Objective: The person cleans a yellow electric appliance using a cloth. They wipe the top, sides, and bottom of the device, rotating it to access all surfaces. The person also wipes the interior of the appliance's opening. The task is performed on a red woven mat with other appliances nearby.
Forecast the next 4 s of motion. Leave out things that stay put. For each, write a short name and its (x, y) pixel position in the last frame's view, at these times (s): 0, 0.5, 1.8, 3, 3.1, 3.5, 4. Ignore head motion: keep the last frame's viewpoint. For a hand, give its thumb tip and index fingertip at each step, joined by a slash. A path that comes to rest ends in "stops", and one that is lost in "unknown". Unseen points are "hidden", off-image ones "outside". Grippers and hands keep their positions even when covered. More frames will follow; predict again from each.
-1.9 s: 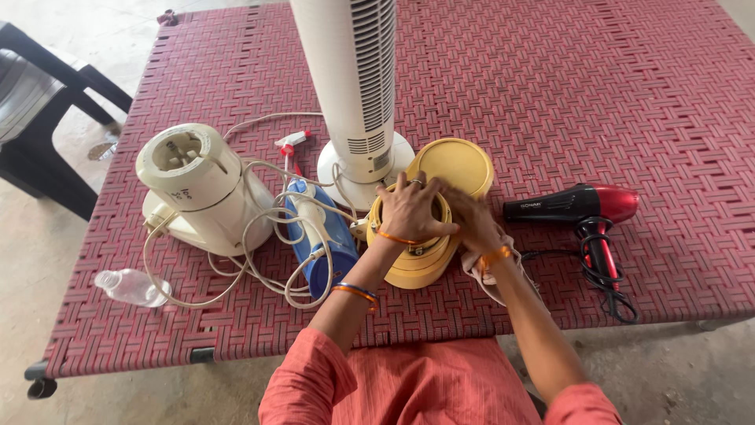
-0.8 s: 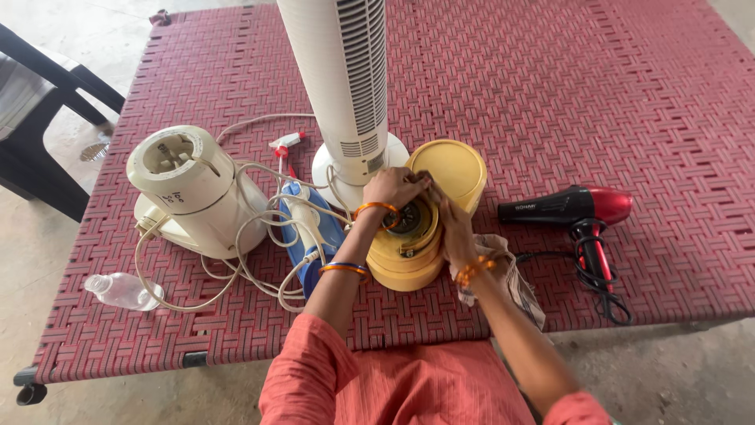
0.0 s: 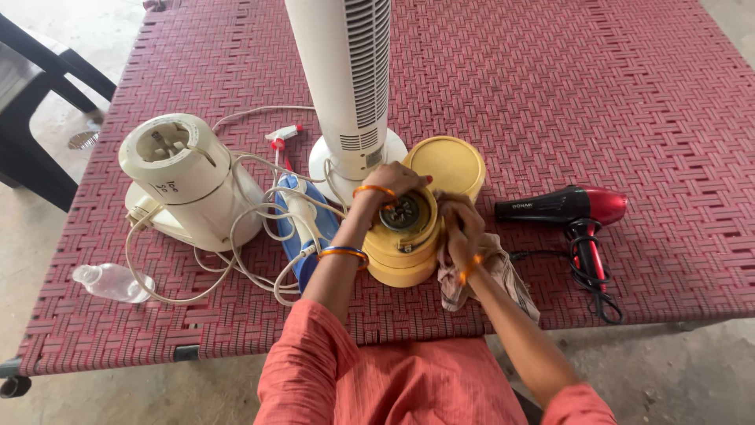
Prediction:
pinkish-brown cloth: (484, 270) (480, 266) (478, 268) (472, 269) (471, 269) (462, 263) (460, 261)
left hand: (432, 179)/(414, 190) (417, 181)/(415, 180) (407, 151)/(402, 184) (411, 169)/(413, 177) stops
right hand: (446, 210)/(441, 208) (440, 197)/(435, 190) (402, 212)/(408, 195) (408, 244)/(408, 235) (418, 228)/(421, 219) (451, 205)/(450, 198) (450, 207)/(449, 203)

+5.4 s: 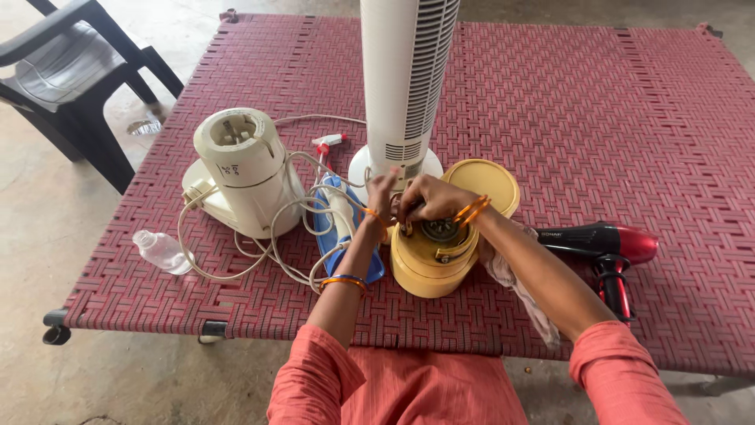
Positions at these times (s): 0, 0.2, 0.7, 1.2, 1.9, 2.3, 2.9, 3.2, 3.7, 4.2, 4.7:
pinkish-brown cloth: (507, 272) (506, 274) (505, 267) (506, 266) (521, 283) (517, 283) (513, 282) (491, 293) (510, 275) (507, 264) (507, 280)
left hand: (392, 168)/(385, 172) (401, 173)/(419, 179) (433, 178)/(406, 169) (416, 165)/(409, 168) (439, 190)/(438, 191) (441, 184)/(438, 185) (436, 185)/(439, 182) (436, 190)/(439, 189) (441, 211)/(445, 203) (432, 211)/(436, 203) (438, 210)/(443, 202)
right hand: (407, 218)/(397, 214) (414, 215)/(402, 212) (419, 201)/(415, 196) (414, 216)/(399, 212) (471, 238)/(471, 237) (434, 259)/(435, 261) (419, 262)/(414, 252) (492, 247)/(481, 246) (481, 198)/(473, 186) (474, 180)/(470, 159) (492, 262)/(472, 235)

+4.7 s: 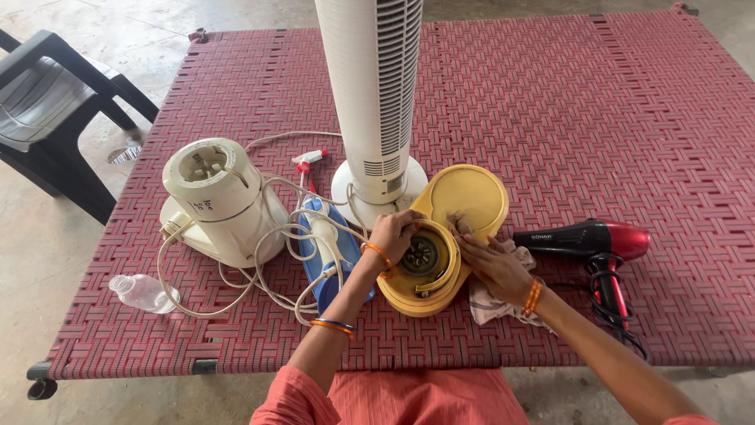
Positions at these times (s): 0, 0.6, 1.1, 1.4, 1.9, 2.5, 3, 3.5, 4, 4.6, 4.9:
yellow mixer base: (441, 240) (430, 238) (430, 239) (445, 208) (415, 218) (459, 227) (450, 224) (439, 222) (439, 226) (447, 226) (448, 226)
pinkish-brown cloth: (493, 289) (485, 266) (490, 286) (503, 251) (467, 181) (508, 212) (500, 215) (489, 225) (491, 239) (500, 253) (499, 250)
left hand: (417, 224)/(422, 216) (405, 229)/(410, 218) (393, 237)/(400, 227) (387, 243)/(398, 235) (437, 246)/(422, 233) (463, 222)/(447, 145) (444, 223)/(419, 149) (481, 217)/(453, 125) (480, 222)/(453, 109) (487, 225)/(478, 113) (491, 221)/(488, 110)
right hand: (477, 272)/(454, 246) (486, 169)/(493, 168) (507, 188)/(479, 185) (500, 175)/(507, 125) (429, 217)/(426, 141) (501, 225)/(513, 153) (502, 182)/(490, 169) (487, 190)/(481, 186) (487, 194)/(480, 189) (502, 164)/(498, 164) (492, 152)/(491, 148)

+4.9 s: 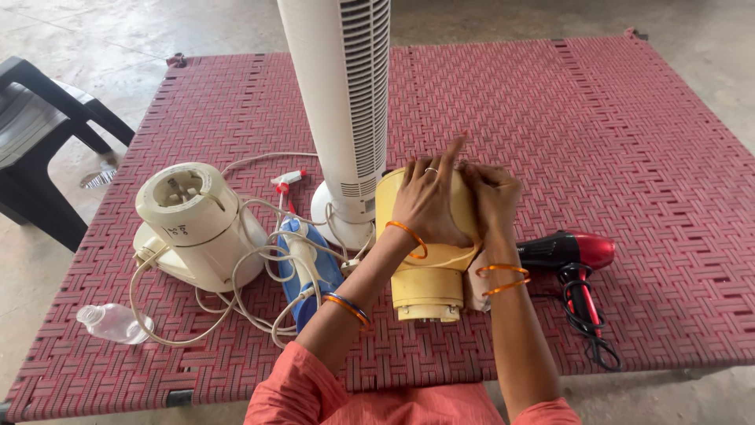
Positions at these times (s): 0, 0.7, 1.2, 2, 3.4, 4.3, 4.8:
pinkish-brown cloth: (479, 262) (479, 270) (475, 267) (487, 256) (480, 251) (489, 250) (494, 238)
left hand: (469, 235)/(460, 129) (479, 223)/(476, 129) (475, 220)/(467, 121) (471, 233)/(427, 162) (463, 226)/(428, 154) (468, 223)/(417, 158) (470, 220)/(414, 156)
right hand: (468, 167)/(467, 163) (481, 209)/(478, 195) (482, 185)/(480, 178) (488, 189)/(487, 178) (491, 208)/(494, 203) (485, 188)/(486, 185) (466, 152)/(467, 144)

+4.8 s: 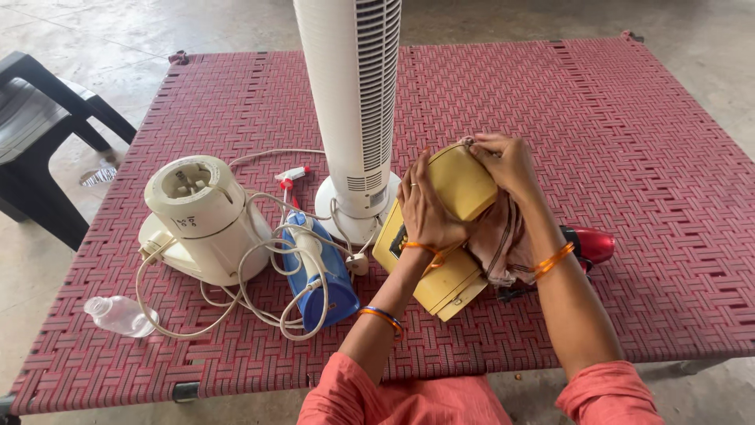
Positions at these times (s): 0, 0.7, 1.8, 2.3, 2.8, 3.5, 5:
pinkish-brown cloth: (499, 234) (497, 236) (495, 235) (478, 220) (485, 232) (485, 238) (481, 224)
left hand: (476, 214)/(422, 150) (475, 218)/(420, 154) (461, 234)/(405, 171) (465, 226)/(406, 182) (457, 233)/(401, 191) (462, 233)/(398, 192) (470, 233)/(419, 203)
right hand: (472, 148)/(473, 140) (458, 153)/(467, 166) (458, 186)/(448, 172) (444, 228)/(431, 208) (451, 163)/(442, 149) (429, 173)/(422, 148) (475, 216)/(472, 197)

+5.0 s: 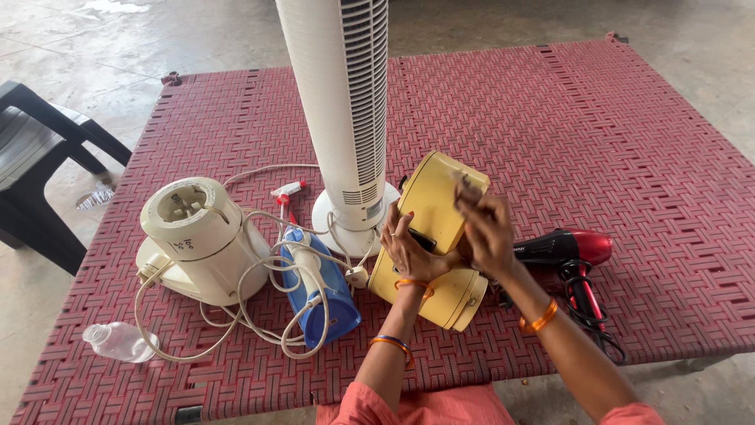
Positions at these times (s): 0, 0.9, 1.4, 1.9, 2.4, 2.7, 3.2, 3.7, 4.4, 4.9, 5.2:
pinkish-brown cloth: (471, 230) (492, 219) (481, 258) (490, 238) (492, 244) (490, 244) (493, 243) (478, 249) (484, 248) (479, 238) (473, 240)
left hand: (461, 240)/(409, 213) (457, 241)/(409, 213) (455, 243)/(408, 215) (455, 239)/(412, 214) (458, 239)/(414, 216) (456, 239)/(412, 216) (443, 275)/(391, 240) (436, 284)/(382, 238) (450, 267)/(397, 215) (454, 253)/(399, 212) (453, 256)/(404, 206)
right hand: (465, 223)/(460, 205) (496, 165)/(495, 158) (416, 209)/(415, 168) (452, 161)/(447, 153) (448, 175)/(443, 154) (447, 175)/(439, 152) (454, 170)/(445, 152) (462, 175)/(454, 169) (462, 171)/(457, 158) (420, 234)/(401, 219) (441, 173)/(442, 153)

